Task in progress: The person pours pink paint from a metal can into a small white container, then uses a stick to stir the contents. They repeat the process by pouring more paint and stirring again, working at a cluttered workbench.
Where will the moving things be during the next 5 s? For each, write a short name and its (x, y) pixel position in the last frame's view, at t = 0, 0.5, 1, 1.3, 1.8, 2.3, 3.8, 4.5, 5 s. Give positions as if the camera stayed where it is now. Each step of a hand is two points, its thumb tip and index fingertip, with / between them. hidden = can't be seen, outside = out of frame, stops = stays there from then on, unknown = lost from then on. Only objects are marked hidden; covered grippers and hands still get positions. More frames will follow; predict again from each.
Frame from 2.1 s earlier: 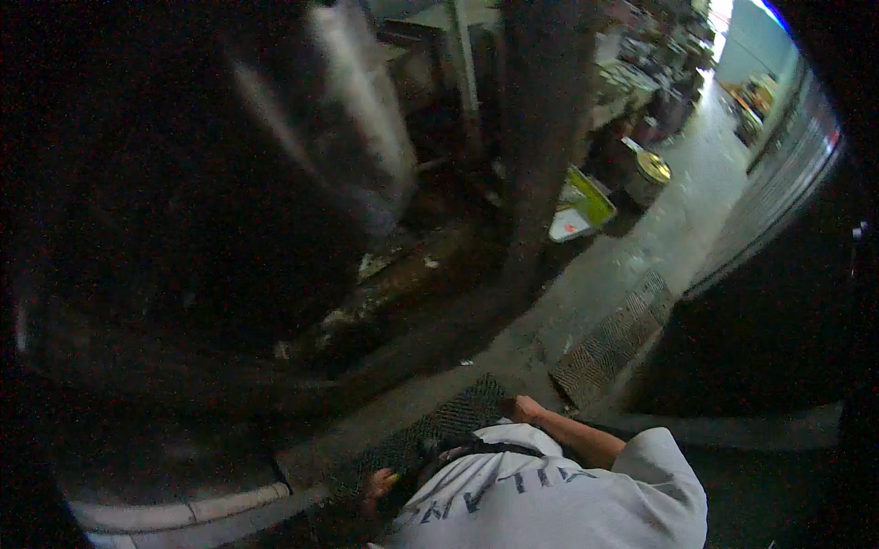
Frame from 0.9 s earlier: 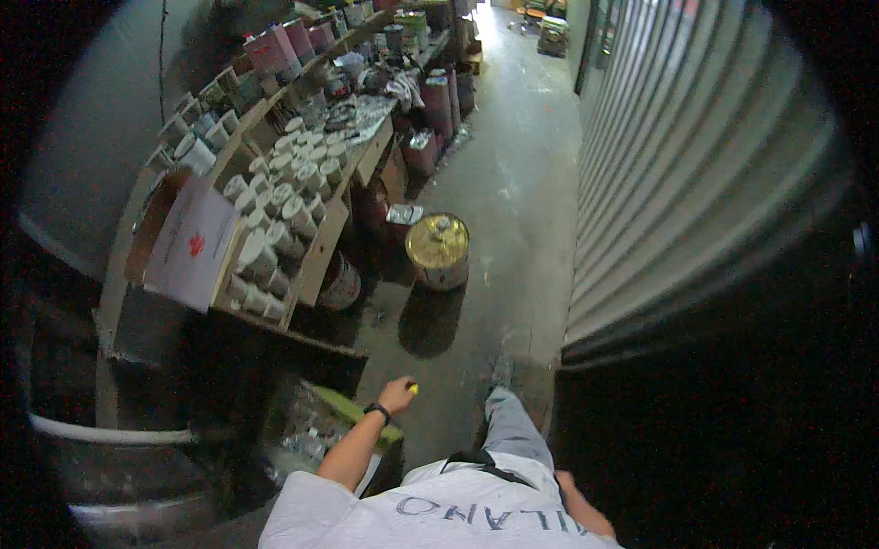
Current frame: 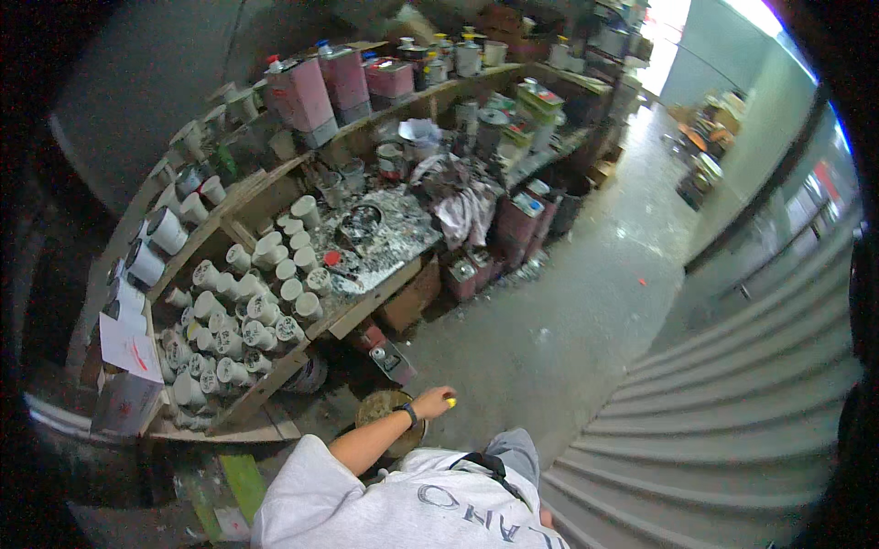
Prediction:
small white plastic cup: (282, 144) (282, 144) (282, 144) (279, 147) (403, 171) (433, 167) (366, 194) (350, 213) (352, 221)
round off-white cup lid: (279, 136) (279, 136) (279, 136) (277, 139) (400, 152) (431, 156) (377, 171) (404, 204) (407, 216)
left hand: (450, 403)/(450, 396) (459, 312)/(448, 304) (294, 135)/(273, 136) (294, 139)/(275, 141) (418, 144)/(389, 144) (438, 142)/(423, 134) (360, 177)/(346, 169) (361, 192)/(347, 189) (359, 204)/(342, 198)
right hand: (532, 502)/(531, 505) (601, 295)/(596, 299) (511, 255)/(511, 257) (491, 210)/(489, 209) (401, 128)/(388, 115) (433, 128)/(406, 119) (362, 147)/(339, 142) (402, 169)/(397, 178) (410, 198)/(408, 196)

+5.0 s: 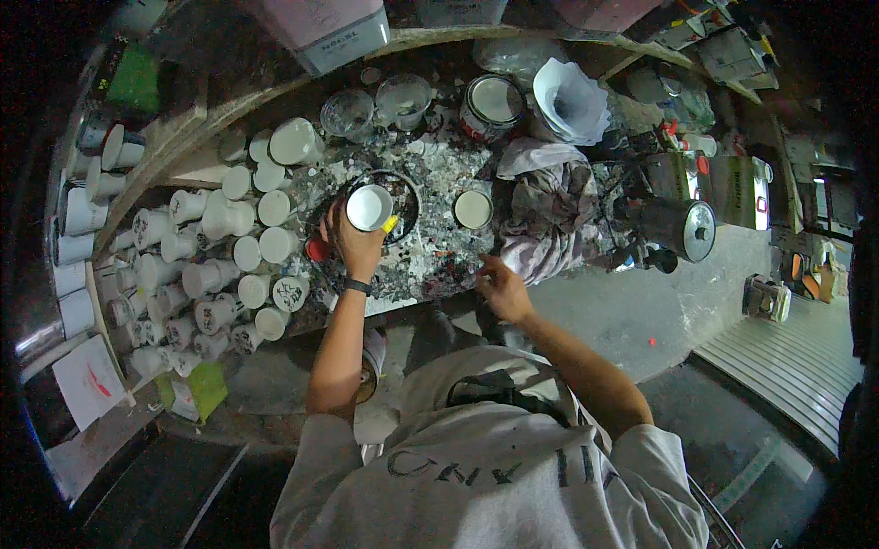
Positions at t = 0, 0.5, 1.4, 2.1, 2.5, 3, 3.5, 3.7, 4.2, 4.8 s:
pink metal can with red handle: outside outside outside outside outside (651, 168) (563, 358) (538, 314) (460, 233) (445, 217)
blue can cap: outside outside outside outside outside (550, 42) hidden hidden hidden hidden
left hand: (383, 224)/(353, 198) (369, 231)/(336, 198) (363, 326)/(335, 298) (438, 346)/(426, 342) (430, 395)/(400, 387) (369, 400)/(405, 440) (347, 407)/(344, 385) (321, 345)/(311, 318) (241, 321)/(249, 294) (334, 417)/(328, 399)
right hand: (478, 281)/(481, 259) (415, 301)/(396, 262) (435, 317)/(420, 294) (673, 46)/(723, 35) (640, 0)/(726, 6) (686, 397)/(841, 309) (472, 486)/(601, 501) (426, 445)/(544, 451) (421, 318)/(390, 294) (391, 295)/(354, 276)

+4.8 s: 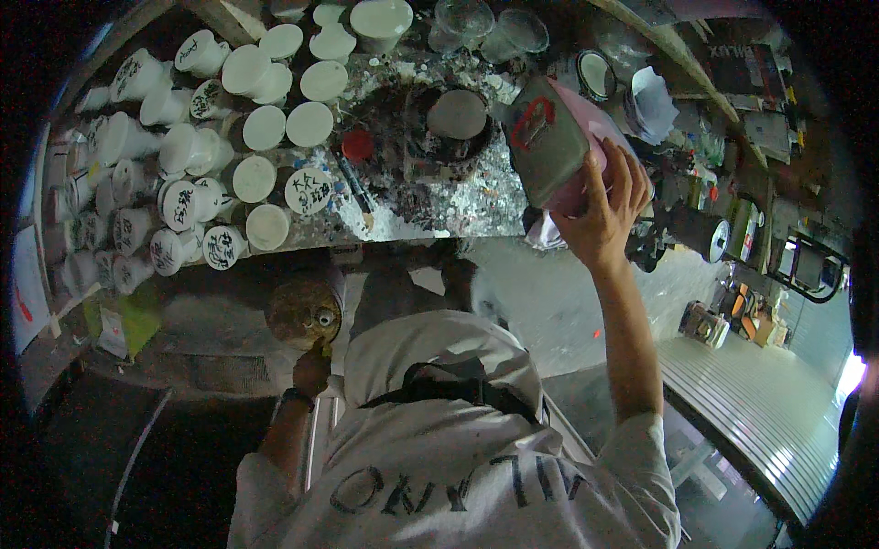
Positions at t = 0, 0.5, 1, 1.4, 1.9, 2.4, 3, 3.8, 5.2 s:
pink metal can with red handle: (566, 145) (550, 146) (540, 151) (528, 152) (529, 150) (526, 151) (538, 143) (548, 165) (536, 144)
left hand: (326, 359)/(321, 334) (328, 347)/(321, 324) (326, 350)/(321, 328) (324, 350)/(318, 328) (327, 349)/(324, 326) (331, 345)/(326, 324) (335, 343)/(330, 330) (343, 333)/(338, 322) (335, 337)/(332, 315)
right hand: (561, 193)/(580, 151) (551, 196)/(559, 150) (543, 197)/(559, 149) (535, 200)/(555, 151) (545, 203)/(564, 144) (543, 203)/(565, 145) (539, 195)/(614, 133) (556, 223)/(615, 174) (529, 195)/(623, 142)

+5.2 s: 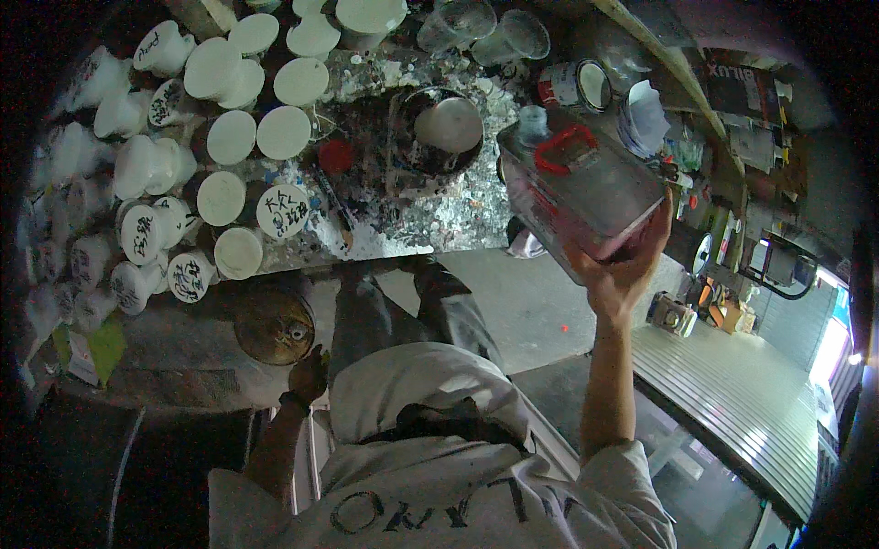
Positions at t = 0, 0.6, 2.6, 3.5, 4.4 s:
pink metal can with red handle: (582, 189) (537, 322) (612, 232) (609, 263) (578, 170)
blue can cap: hidden hidden (378, 330) (456, 319) (398, 318)
left hand: (324, 365)/(318, 341) (397, 343)/(405, 304) (385, 337)/(388, 298) (461, 325)/(472, 276) (406, 322)/(407, 278)
right hand: (563, 240)/(662, 189) (542, 392)/(607, 306) (597, 289)/(680, 241) (591, 318)/(665, 274) (574, 216)/(620, 162)

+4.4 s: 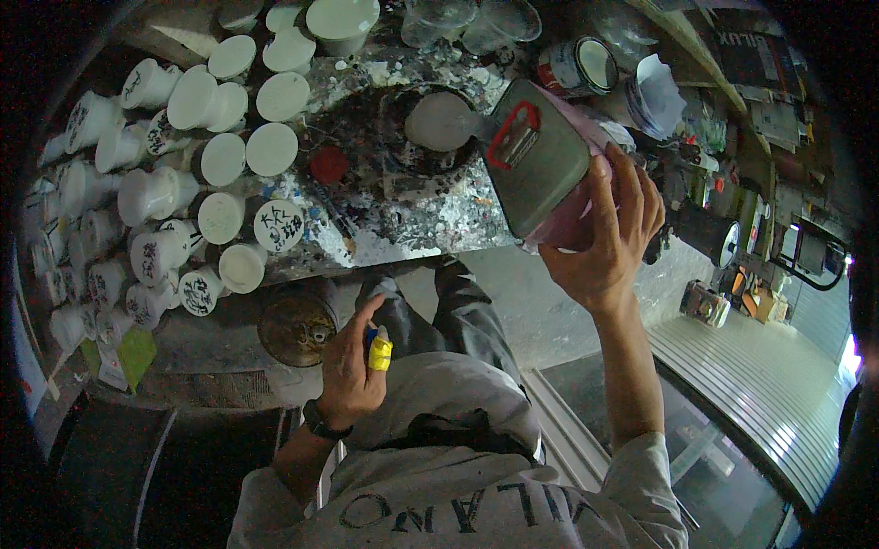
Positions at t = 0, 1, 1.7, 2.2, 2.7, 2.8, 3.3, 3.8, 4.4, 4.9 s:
pink metal can with red handle: (552, 165) (553, 358) (697, 348) (749, 308) (759, 314) (755, 317) (750, 307) (798, 180) (776, 113) (776, 113)
blue can cap: (369, 338) (463, 332) (723, 365) hidden hidden hidden hidden hidden hidden hidden
left hand: (380, 341)/(376, 297) (460, 348)/(474, 291) (713, 370)/(746, 320) (790, 322)/(806, 290) (786, 328)/(802, 293) (776, 341)/(794, 322) (773, 325)/(785, 291) (768, 343)/(799, 309) (586, 405)/(593, 376) (474, 371)/(480, 354)
right hand: (558, 219)/(598, 149) (554, 434)/(619, 385) (716, 403)/(769, 349) (766, 366)/(808, 334) (770, 370)/(808, 345) (769, 366)/(806, 335) (762, 357)/(796, 333) (821, 258)/(828, 252) (770, 204)/(806, 219) (523, 374)/(523, 361)

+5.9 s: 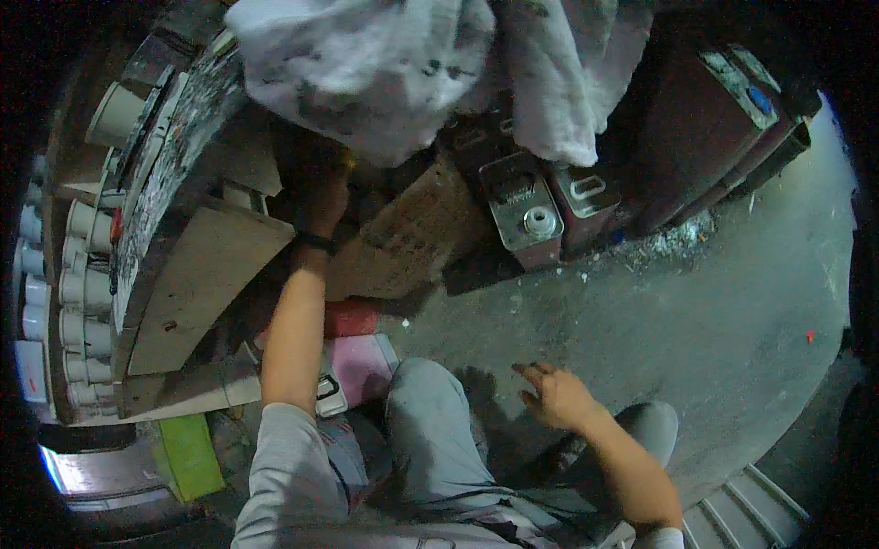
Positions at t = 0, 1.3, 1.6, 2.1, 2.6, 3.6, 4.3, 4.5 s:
left hand: (346, 178)/(338, 163) (311, 175)/(304, 169) (310, 181)/(304, 173) (310, 356)/(393, 337) unknown
right hand: (531, 397)/(525, 366) (534, 396)/(532, 371) (540, 386)/(537, 362) (437, 525)/(526, 374) unknown

